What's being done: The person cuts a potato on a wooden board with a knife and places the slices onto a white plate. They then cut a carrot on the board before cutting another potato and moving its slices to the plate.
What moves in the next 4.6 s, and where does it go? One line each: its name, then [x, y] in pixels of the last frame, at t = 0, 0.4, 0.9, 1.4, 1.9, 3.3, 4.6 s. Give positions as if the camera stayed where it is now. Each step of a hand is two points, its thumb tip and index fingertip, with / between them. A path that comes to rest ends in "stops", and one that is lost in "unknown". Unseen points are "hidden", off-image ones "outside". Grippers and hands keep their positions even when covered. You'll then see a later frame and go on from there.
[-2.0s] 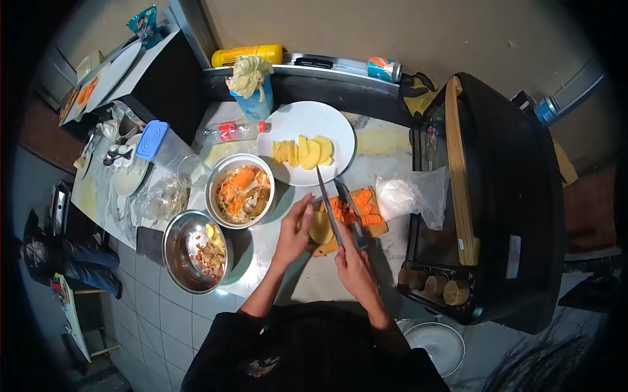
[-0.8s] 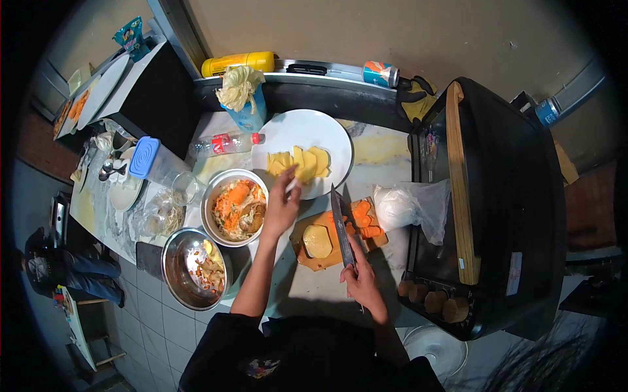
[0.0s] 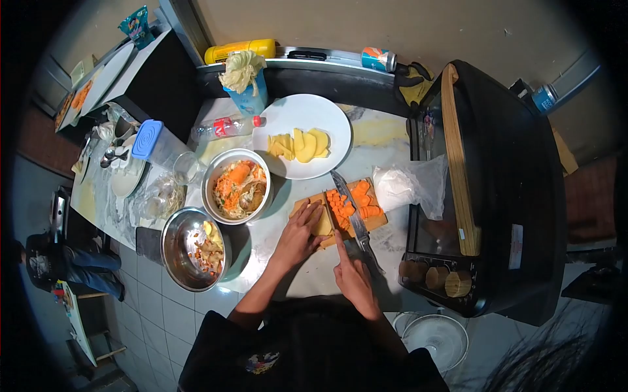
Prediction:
long kitchen knife: [339, 241] [339, 234] [334, 237] [332, 235] [332, 235] [343, 259] [333, 240]
right hand: [341, 269]/[342, 232] [346, 267]/[343, 227] [342, 268]/[339, 229] [341, 270]/[336, 231] [344, 268]/[335, 229] [351, 301]/[345, 260] [342, 276]/[336, 237]

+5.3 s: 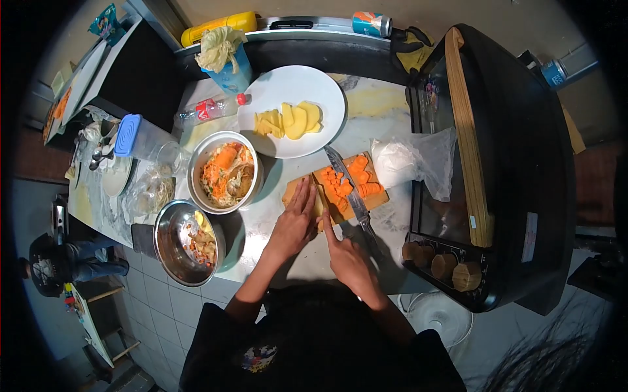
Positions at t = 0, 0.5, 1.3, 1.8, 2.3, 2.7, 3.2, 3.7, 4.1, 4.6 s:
long kitchen knife: [327, 220] [331, 224] [335, 234] [329, 218] [336, 234] [328, 223] [326, 223] [325, 217] [325, 219] [334, 240]
right hand: [340, 255]/[330, 212] [345, 268]/[335, 224] [347, 278]/[340, 236] [341, 254]/[330, 211] [347, 279]/[342, 235] [338, 264]/[331, 219] [339, 262]/[330, 217] [339, 256]/[328, 212] [337, 254]/[327, 211] [346, 280]/[339, 242]

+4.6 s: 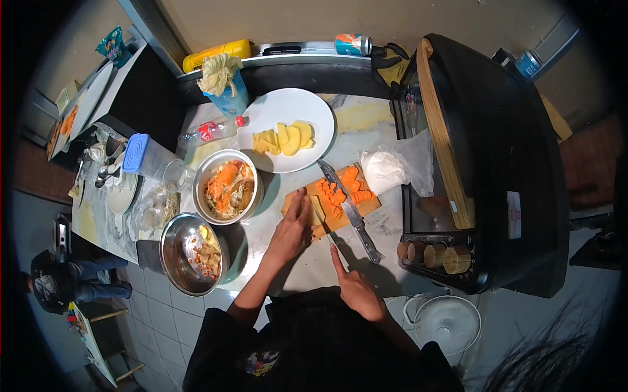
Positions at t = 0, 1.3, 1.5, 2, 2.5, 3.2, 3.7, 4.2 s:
long kitchen knife: [332, 245] [321, 226] [331, 243] [335, 245] [323, 233] [319, 228] [319, 227] [325, 238]
right hand: [346, 284]/[336, 247] [337, 259]/[325, 221] [346, 283]/[335, 244] [349, 288]/[340, 247] [335, 267]/[325, 225] [333, 265]/[322, 222] [332, 261]/[321, 218] [339, 279]/[328, 240]

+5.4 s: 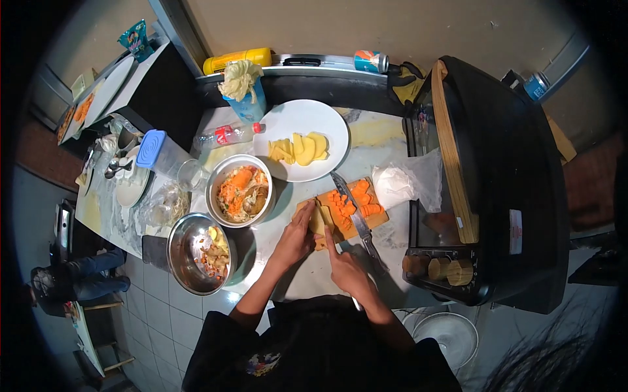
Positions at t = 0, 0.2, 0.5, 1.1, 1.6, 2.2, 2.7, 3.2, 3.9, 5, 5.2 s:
long kitchen knife: [330, 236] [333, 241] [334, 239] [337, 251] [337, 247] [361, 240] [361, 242] [358, 241] [355, 244] [349, 248] [344, 250]
left hand: [319, 237]/[313, 200] [319, 236]/[314, 201] [320, 238]/[315, 203] [328, 236]/[315, 201] [332, 236]/[318, 205] [324, 221]/[325, 213] [323, 207]/[317, 203] [329, 208]/[322, 202] [329, 231]/[323, 203] [329, 240]/[323, 197] [322, 238]/[313, 202]
right hand: [340, 267]/[331, 228] [346, 278]/[337, 238] [342, 273]/[337, 236] [340, 274]/[339, 236] [339, 268]/[339, 233] [357, 257]/[364, 224] [357, 259]/[365, 226] [356, 260]/[363, 227] [353, 264]/[358, 231] [349, 273]/[355, 251] [344, 276]/[348, 249]

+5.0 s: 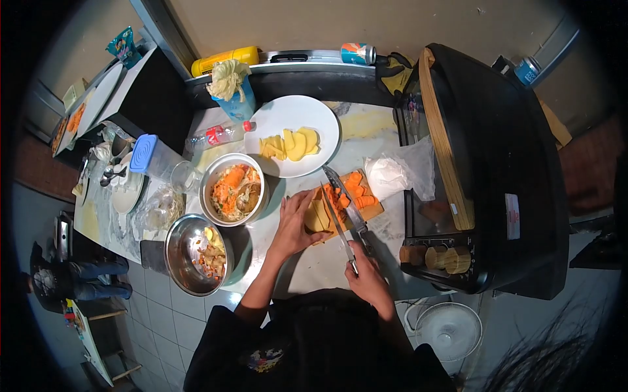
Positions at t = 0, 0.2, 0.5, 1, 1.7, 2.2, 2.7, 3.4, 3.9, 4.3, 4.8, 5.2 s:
long kitchen knife: [344, 241] [340, 243] [330, 238] [326, 239] [325, 240] [324, 236] [326, 243] [330, 256] [331, 256] [323, 233] [330, 247] [334, 248]
left hand: [324, 234]/[315, 191] [317, 233]/[306, 196] [313, 229]/[306, 202] [311, 226]/[308, 203] [312, 233]/[308, 202] stops
right hand: [346, 266]/[351, 243] [341, 269]/[344, 242] [334, 269]/[332, 240] [332, 271]/[329, 241] [337, 281]/[329, 239] [337, 273]/[328, 235] [339, 285]/[332, 248] [342, 293]/[335, 257] [343, 293]/[337, 260] [331, 263]/[325, 230] [331, 267]/[333, 239] [341, 270]/[347, 276]

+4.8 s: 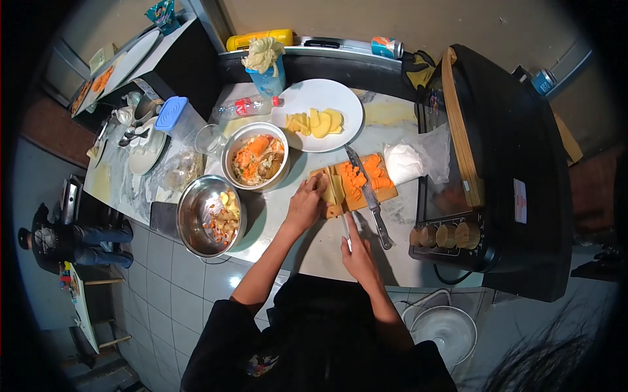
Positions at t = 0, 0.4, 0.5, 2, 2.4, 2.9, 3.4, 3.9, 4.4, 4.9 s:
long kitchen knife: [344, 221] [348, 223] [350, 223] [365, 222] [374, 219] [372, 219] [375, 219] stops
left hand: [326, 204]/[326, 176] [327, 206]/[326, 175] [328, 207]/[324, 175] [344, 202]/[337, 172] [347, 201]/[341, 172] [334, 205]/[344, 185] [338, 199]/[344, 185] [337, 199]/[346, 189] [332, 193]/[349, 188] [336, 200]/[353, 187]
right hand: [342, 241]/[348, 213] [352, 245]/[357, 253] [354, 245]/[358, 254] [367, 238]/[369, 249] [376, 232]/[373, 241] [372, 233]/[369, 243] [373, 235]/[371, 246] stops

